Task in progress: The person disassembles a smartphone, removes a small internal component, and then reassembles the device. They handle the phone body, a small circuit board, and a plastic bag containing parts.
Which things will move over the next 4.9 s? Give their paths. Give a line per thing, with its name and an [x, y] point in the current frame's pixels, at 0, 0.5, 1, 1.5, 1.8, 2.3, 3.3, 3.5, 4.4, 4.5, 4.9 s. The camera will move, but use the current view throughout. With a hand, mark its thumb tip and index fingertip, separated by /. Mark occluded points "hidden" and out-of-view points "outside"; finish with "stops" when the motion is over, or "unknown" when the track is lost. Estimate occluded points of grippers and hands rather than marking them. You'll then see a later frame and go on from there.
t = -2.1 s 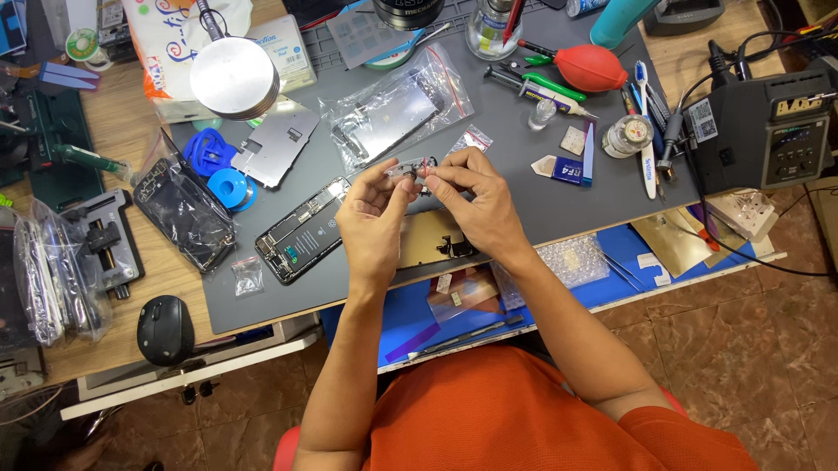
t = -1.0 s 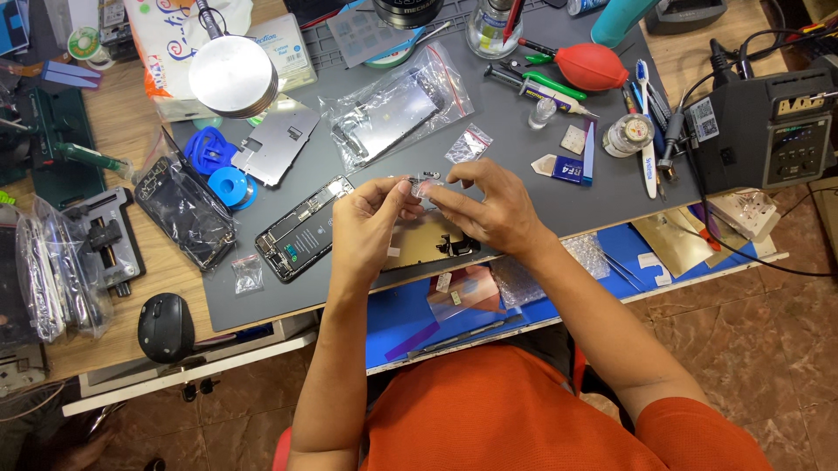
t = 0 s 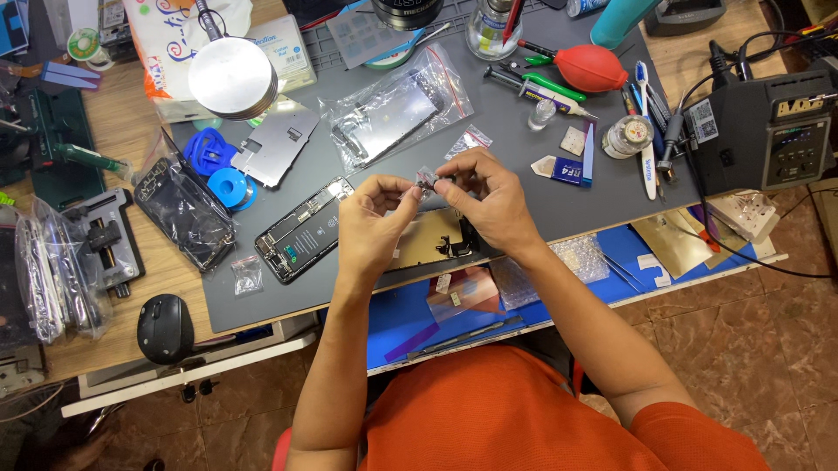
left hand: [419, 191]/[413, 186] [419, 192]/[413, 179] [412, 188]/[409, 170] [426, 194]/[415, 165] [423, 194]/[414, 172] [417, 188]/[418, 177] [419, 189]/[422, 181] [421, 190]/[422, 182] [420, 191]/[414, 190] stops
right hand: [437, 184]/[441, 170] [433, 185]/[434, 176] [434, 189]/[431, 189] [436, 191]/[435, 181] [437, 193]/[434, 189] [451, 176]/[437, 183] [435, 191]/[430, 181] [435, 193]/[432, 184] [442, 179]/[440, 176] stops

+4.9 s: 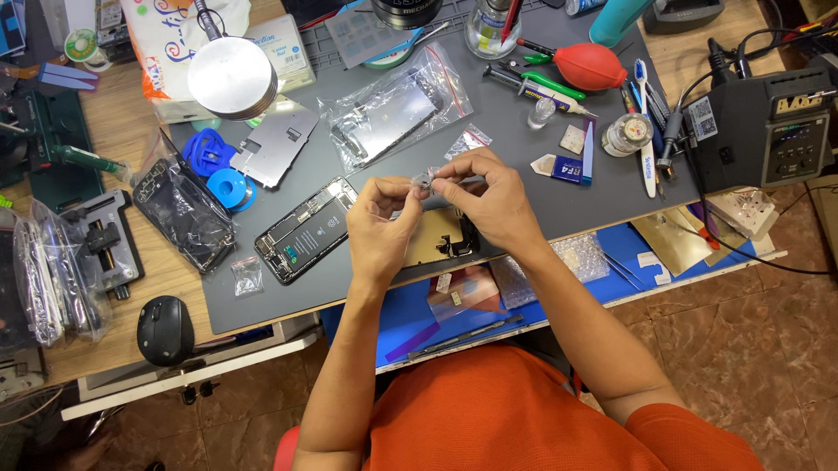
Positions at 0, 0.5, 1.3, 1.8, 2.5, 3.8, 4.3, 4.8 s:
small black flex cable component: [424, 186] [419, 185] [424, 176] [437, 164] [433, 163] [433, 166] [428, 170] [424, 173]
left hand: [418, 191]/[411, 188] [408, 183]/[405, 178] [416, 190]/[414, 188] [419, 186]/[421, 180] [422, 194]/[419, 185] [418, 183]/[404, 168] [406, 177]/[406, 162] [408, 182]/[404, 166]
right hand: [434, 184]/[440, 172] [429, 190]/[431, 186] [428, 190]/[432, 181] [434, 185]/[434, 175] [430, 189]/[432, 178] [450, 172]/[445, 176] [441, 175]/[438, 185] [439, 176]/[442, 185]

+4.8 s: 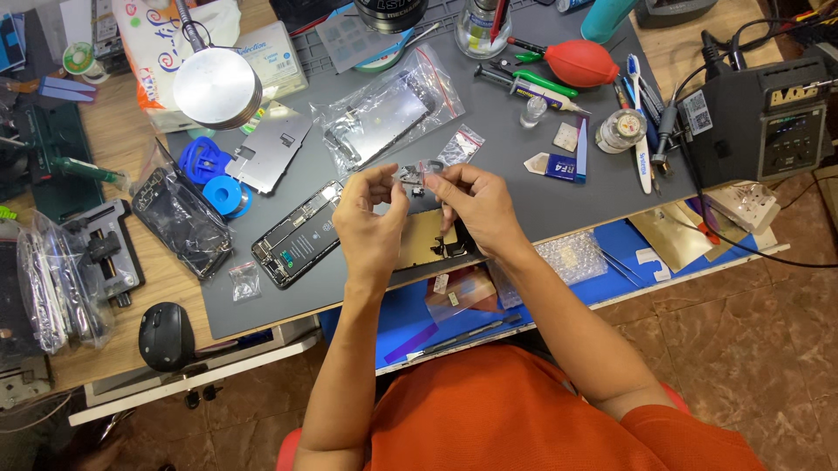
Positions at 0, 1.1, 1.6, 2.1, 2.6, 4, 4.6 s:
small clear plastic bag: [419, 174] [429, 180] [435, 173] [434, 165] stops
small black flex cable component: [415, 175] [426, 178] [435, 175] [432, 167] [435, 164] [435, 167] [431, 172]
left hand: [399, 185]/[395, 169] [413, 181]/[404, 175] [431, 175]/[431, 163] [431, 178]/[429, 161] [429, 170]/[432, 163] [431, 173]/[427, 165] [427, 173]/[428, 169]
right hand: [430, 177]/[434, 186] [440, 180]/[436, 176] [444, 172]/[443, 167] [438, 174]/[436, 169] [441, 168]/[436, 163] [446, 167]/[442, 167] [437, 173]/[434, 163]

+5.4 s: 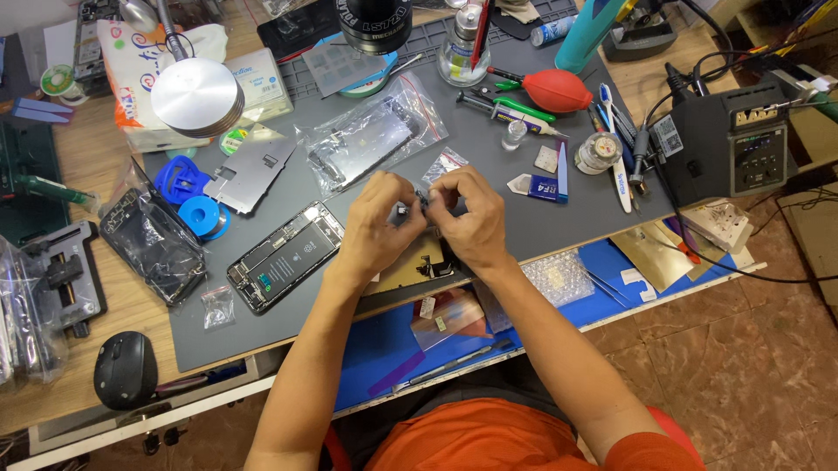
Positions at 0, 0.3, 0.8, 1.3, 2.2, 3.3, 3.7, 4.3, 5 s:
small black flex cable component: [422, 200] [423, 191] [421, 186] [423, 191] [421, 180] [415, 188] [417, 186] [423, 194] [427, 193]
left hand: [416, 202]/[412, 207] [406, 193]/[403, 193] [416, 187]/[415, 178] [409, 188]/[408, 184] [407, 186]/[410, 185] [403, 187]/[403, 185] [405, 188]/[403, 175] [412, 190]/[410, 173] [398, 184]/[399, 169]
right hand: [434, 190]/[435, 195] [446, 180]/[445, 184] [430, 189]/[434, 177] [435, 180]/[429, 177] [443, 173]/[438, 166] [442, 176]/[442, 179] [436, 182]/[433, 177] [430, 190]/[430, 178] [434, 191]/[434, 191]

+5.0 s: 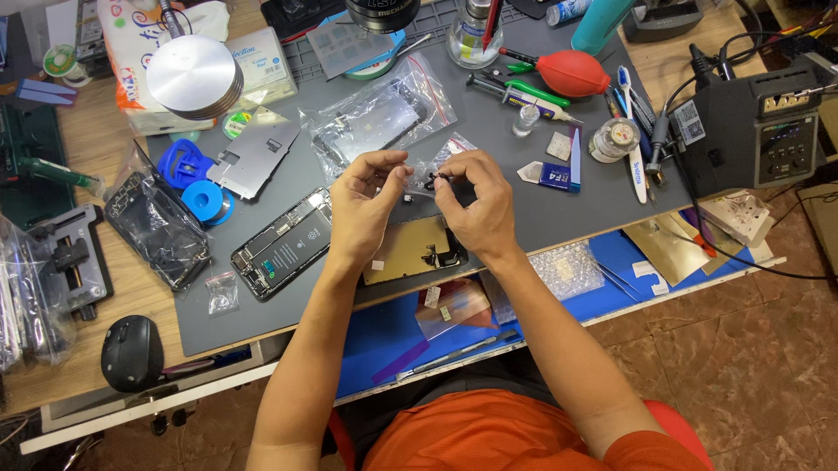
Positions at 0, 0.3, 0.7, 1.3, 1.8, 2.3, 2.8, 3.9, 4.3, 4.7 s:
small clear plastic bag: [418, 175] [409, 175] [369, 162] [437, 173] [467, 160] [498, 147] stops
phone screen assembly, black front and gold back: [414, 249] [414, 249] [414, 249] [414, 249] [414, 249] [414, 249] [414, 249] [409, 243] [375, 239] [366, 228]
left hand: [404, 169]/[405, 153] [403, 170]/[403, 154] [360, 157]/[354, 139] [423, 183]/[411, 152] [368, 161]/[370, 145] [381, 163]/[384, 156] [400, 200]/[400, 191] [402, 280]/[392, 218] [328, 255]/[391, 249] [329, 232]/[392, 229]
right hand: [441, 177]/[441, 177] [443, 175]/[442, 172] [444, 176]/[446, 164] [447, 172]/[448, 147] [491, 151]/[488, 139] [467, 176]/[460, 170] [473, 178]/[467, 173] [473, 181]/[465, 175] [420, 197]/[416, 168] [392, 178]/[381, 155]

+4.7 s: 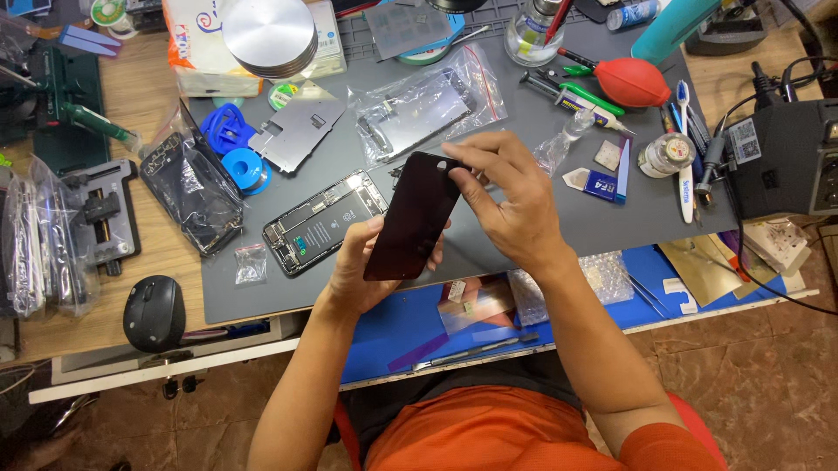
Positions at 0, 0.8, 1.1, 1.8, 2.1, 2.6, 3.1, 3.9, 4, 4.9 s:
phone screen assembly, black front and gold back: [412, 216] [406, 208] [394, 202] [402, 205] [404, 208] stops
left hand: [378, 216]/[440, 220] [370, 202]/[432, 206] [353, 190]/[419, 194] [362, 197]/[423, 196] [364, 200]/[427, 201] [369, 205]/[435, 210] stops
right hand: [453, 167]/[447, 142] [451, 158]/[452, 151] [460, 147]/[448, 146] [459, 155]/[452, 150] [461, 157]/[456, 154] [471, 170]/[466, 169] [456, 162]/[450, 151] [467, 162]/[459, 153] [469, 163]/[459, 154] [458, 157]/[445, 155]

